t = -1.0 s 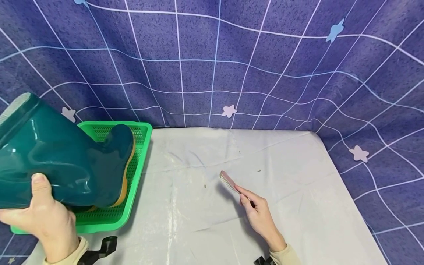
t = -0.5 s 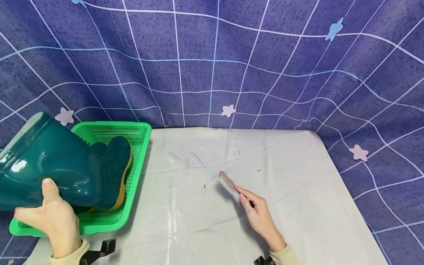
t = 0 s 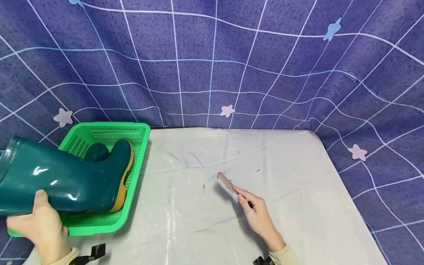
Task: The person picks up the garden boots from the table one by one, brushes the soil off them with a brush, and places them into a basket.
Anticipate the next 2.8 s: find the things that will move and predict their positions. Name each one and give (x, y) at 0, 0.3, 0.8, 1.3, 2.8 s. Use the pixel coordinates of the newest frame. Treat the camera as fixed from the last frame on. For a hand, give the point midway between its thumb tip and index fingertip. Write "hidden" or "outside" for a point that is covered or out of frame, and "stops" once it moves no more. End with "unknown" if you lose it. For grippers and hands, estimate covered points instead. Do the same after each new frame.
teal rubber boot with yellow sole: (64, 180) (62, 183) (61, 185) (56, 185) (56, 185)
small pink scrub brush: (231, 187) (231, 187) (230, 188) (230, 189) (281, 196)
left hand: (14, 198) (4, 204) (15, 203) (51, 188) (160, 195)
right hand: (231, 192) (231, 192) (230, 193) (229, 192) (281, 201)

